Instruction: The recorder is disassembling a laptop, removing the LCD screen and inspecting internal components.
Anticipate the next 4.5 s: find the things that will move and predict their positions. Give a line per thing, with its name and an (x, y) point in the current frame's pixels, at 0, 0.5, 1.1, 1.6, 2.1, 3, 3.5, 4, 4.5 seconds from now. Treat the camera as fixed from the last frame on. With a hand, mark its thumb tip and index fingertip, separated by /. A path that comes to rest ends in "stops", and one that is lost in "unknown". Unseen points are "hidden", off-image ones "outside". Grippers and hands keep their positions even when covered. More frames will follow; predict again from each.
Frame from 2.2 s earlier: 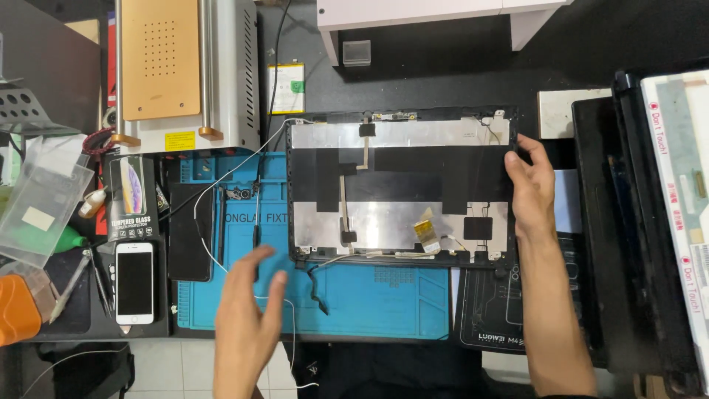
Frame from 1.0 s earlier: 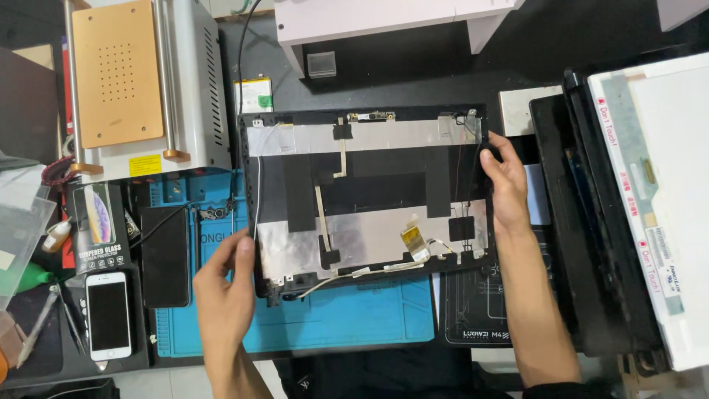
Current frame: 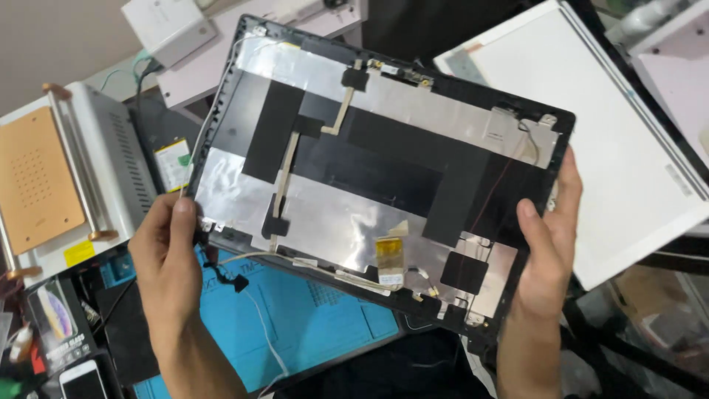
black laptop screen back cover with foil and cables: (379, 177) (541, 132) (560, 128) (565, 124) (560, 126) (563, 129) (568, 126) stops
stack of black laptop parts with white LCD panel: (598, 144) (598, 144) (598, 144) (598, 144) (598, 144) (429, 195) (427, 195) (432, 199) (432, 201)
left hand: (184, 200)/(203, 207) (380, 36)/(379, 50) (419, 28)/(419, 24) (417, 37)/(418, 31) (417, 34)/(417, 31) (420, 28)/(423, 58) (417, 35)/(417, 66) (445, 1)/(444, 34) (454, 39)/(439, 60)
right hand: (524, 205)/(557, 145) (653, 241)/outside (663, 236)/outside (653, 233)/(694, 212) (643, 231)/(687, 219) (661, 238)/(695, 216) (668, 245)/(670, 215) (673, 249)/(658, 221) (675, 247)/(656, 221)

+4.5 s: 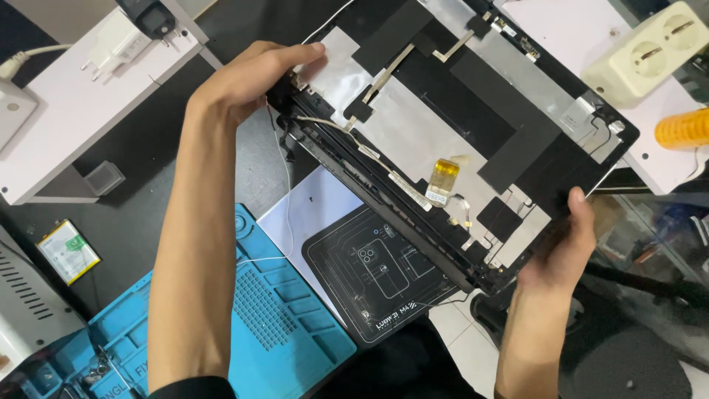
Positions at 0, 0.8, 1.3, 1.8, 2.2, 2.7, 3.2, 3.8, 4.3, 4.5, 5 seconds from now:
black laptop screen back cover with foil and cables: (456, 111) (451, 124) (433, 143) (428, 141) (430, 137) (412, 152) (407, 155) (264, 228) (151, 267) (139, 263) (153, 246)
stack of black laptop parts with white LCD panel: (377, 199) (382, 211) (373, 234) (374, 236) (375, 232) (369, 255) (374, 274) (288, 337) (220, 347) (214, 338) (229, 314)
left hand: (315, 53)/(315, 74) (314, 77)/(318, 83) (294, 96)/(301, 113) (291, 111)/(299, 125) (297, 108)/(301, 119) (272, 153)/(281, 137) (255, 174)/(265, 146) (128, 313)/(142, 278) (59, 397)/(64, 368) outside/(43, 379) (75, 341)/(92, 322)
right hand: (579, 196)/(561, 173) (578, 198)/(559, 173) (574, 204)/(553, 186) (569, 193)/(546, 175) (567, 186)/(540, 170) (555, 183)/(524, 171) (564, 181)/(533, 163) (387, 190)/(369, 162) (255, 198)/(245, 171) (245, 187)/(234, 166) (229, 166)/(226, 161)

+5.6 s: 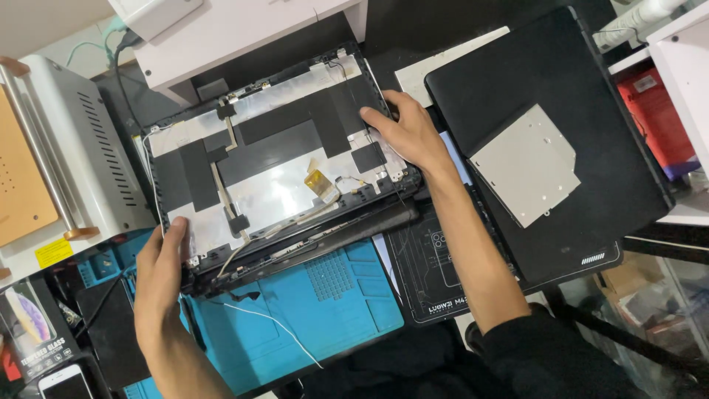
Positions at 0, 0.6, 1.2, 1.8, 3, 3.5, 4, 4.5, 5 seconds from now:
black laptop screen back cover with foil and cables: (275, 161) (278, 150) (295, 142) stops
stack of black laptop parts with white LCD panel: (312, 246) (316, 239) (374, 237) stops
silver optical drive: (526, 165) (526, 165) (526, 165) (526, 165) (526, 165) (550, 180) (475, 231) (456, 243) (440, 242)
left hand: (178, 222)/(191, 223) (185, 217)/(176, 210) (268, 181)/(266, 175) (522, 167)/(523, 138) (531, 96)/(506, 45) (574, 167)/(576, 124) (520, 196)/(494, 166) (481, 194)/(478, 178) (509, 115)/(517, 63)
right hand: (365, 113)/(368, 105) (385, 130)/(382, 106) (487, 151)/(481, 138) (613, 215)/(635, 184) (613, 242)/(683, 233) (564, 234)/(640, 209) (500, 270)/(549, 222) (493, 254)/(512, 224) (590, 238)/(675, 226)

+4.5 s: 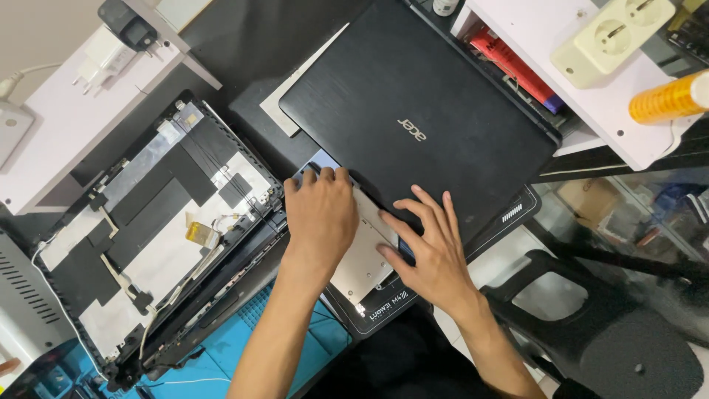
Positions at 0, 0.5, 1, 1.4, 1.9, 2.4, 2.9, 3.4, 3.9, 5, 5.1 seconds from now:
silver optical drive: (363, 246) (344, 255) stops
black Acer laptop: (419, 124) (419, 124) (414, 127) (413, 132) (410, 133) (409, 138) (411, 137) (381, 138) (370, 160) (171, 263) (169, 266)
left hand: (349, 197)/(339, 185) (342, 116)/(320, 71) (351, 71)/(315, 53) (353, 72)/(310, 63) (349, 73)/(305, 62) (345, 72)/(304, 66) (335, 56)/(306, 70) (279, 51)/(261, 75) (217, 118)/(214, 137) (37, 379)/(39, 382) (36, 379)/(35, 381)
right hand: (381, 249)/(383, 215) (461, 195)/(517, 157) (479, 192)/(530, 160) (482, 195)/(531, 162) (486, 191)/(502, 164) (489, 197)/(502, 177) (511, 189)/(514, 170) (495, 185)/(492, 165) (504, 167)/(489, 144) (209, 187)/(223, 150) (208, 186)/(229, 149)

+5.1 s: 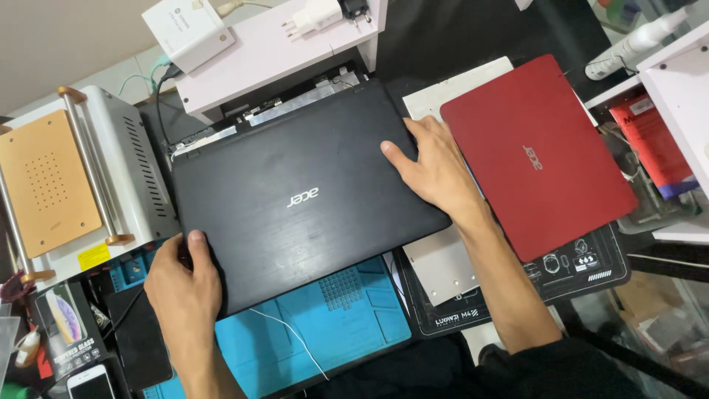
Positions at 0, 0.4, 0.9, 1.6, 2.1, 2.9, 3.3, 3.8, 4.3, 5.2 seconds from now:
black Acer laptop: (304, 194) (303, 191) (314, 186) (305, 186) (305, 186) (305, 186) (305, 186) (305, 186) (330, 244) (341, 256)
red Acer laptop lid: (536, 157) (536, 157) (536, 157) (544, 162) (532, 173) (518, 167) (379, 157) (274, 180) (273, 182) (283, 187)
left hand: (196, 232)/(184, 234) (202, 231)/(186, 250) (353, 167)/(334, 128) (509, 103)/(499, 79) (517, 106)/(483, 95) (490, 70)/(452, 93) (272, 151)/(272, 139) (180, 213)/(166, 201) (186, 218)/(160, 214) (188, 229)/(161, 208)
right hand: (386, 144)/(409, 121) (392, 142)/(412, 113) (421, 172)/(429, 132) (602, 237)/(648, 232) (600, 243)/(631, 233) (631, 222)/(632, 201) (496, 135)/(487, 110) (341, 138)/(354, 109) (341, 147)/(363, 101) (362, 152)/(381, 106)

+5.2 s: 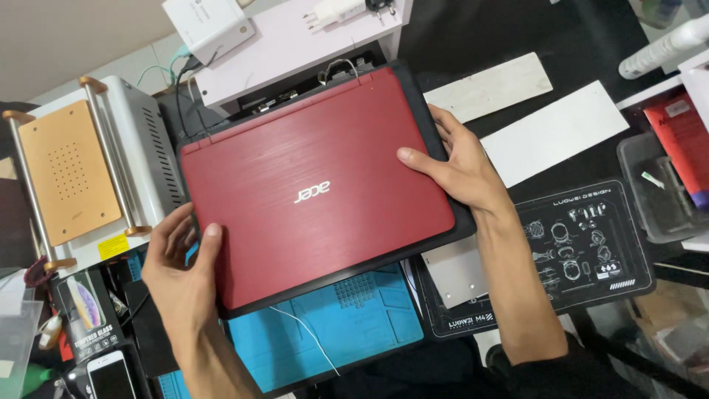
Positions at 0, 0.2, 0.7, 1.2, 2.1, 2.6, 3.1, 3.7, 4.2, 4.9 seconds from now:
black Acer laptop: (371, 264) (384, 269) (582, 194) (504, 241) (534, 238) (618, 296) (610, 296) stops
red Acer laptop lid: (314, 188) (320, 190) (421, 188) (587, 165) (612, 168) (625, 170) (621, 172) (619, 167) (597, 170) (371, 240)
left hand: (218, 228)/(192, 206) (216, 228)/(187, 205) (289, 187)/(267, 150) (530, 82)/(522, 20) (600, 71)/(594, 43) (617, 70)/(613, 45) (612, 81)/(604, 66) (600, 81)/(574, 70) (568, 77)/(522, 88) (263, 245)/(259, 224)
right hand: (400, 157)/(420, 107) (421, 153)/(437, 105) (549, 190)/(570, 138) (664, 248)/(672, 222) (660, 252)/(680, 248) (677, 262)/(691, 260) (663, 257)/(669, 299) (677, 262)/(705, 255) (677, 227)/(685, 204) (472, 201)/(465, 170)

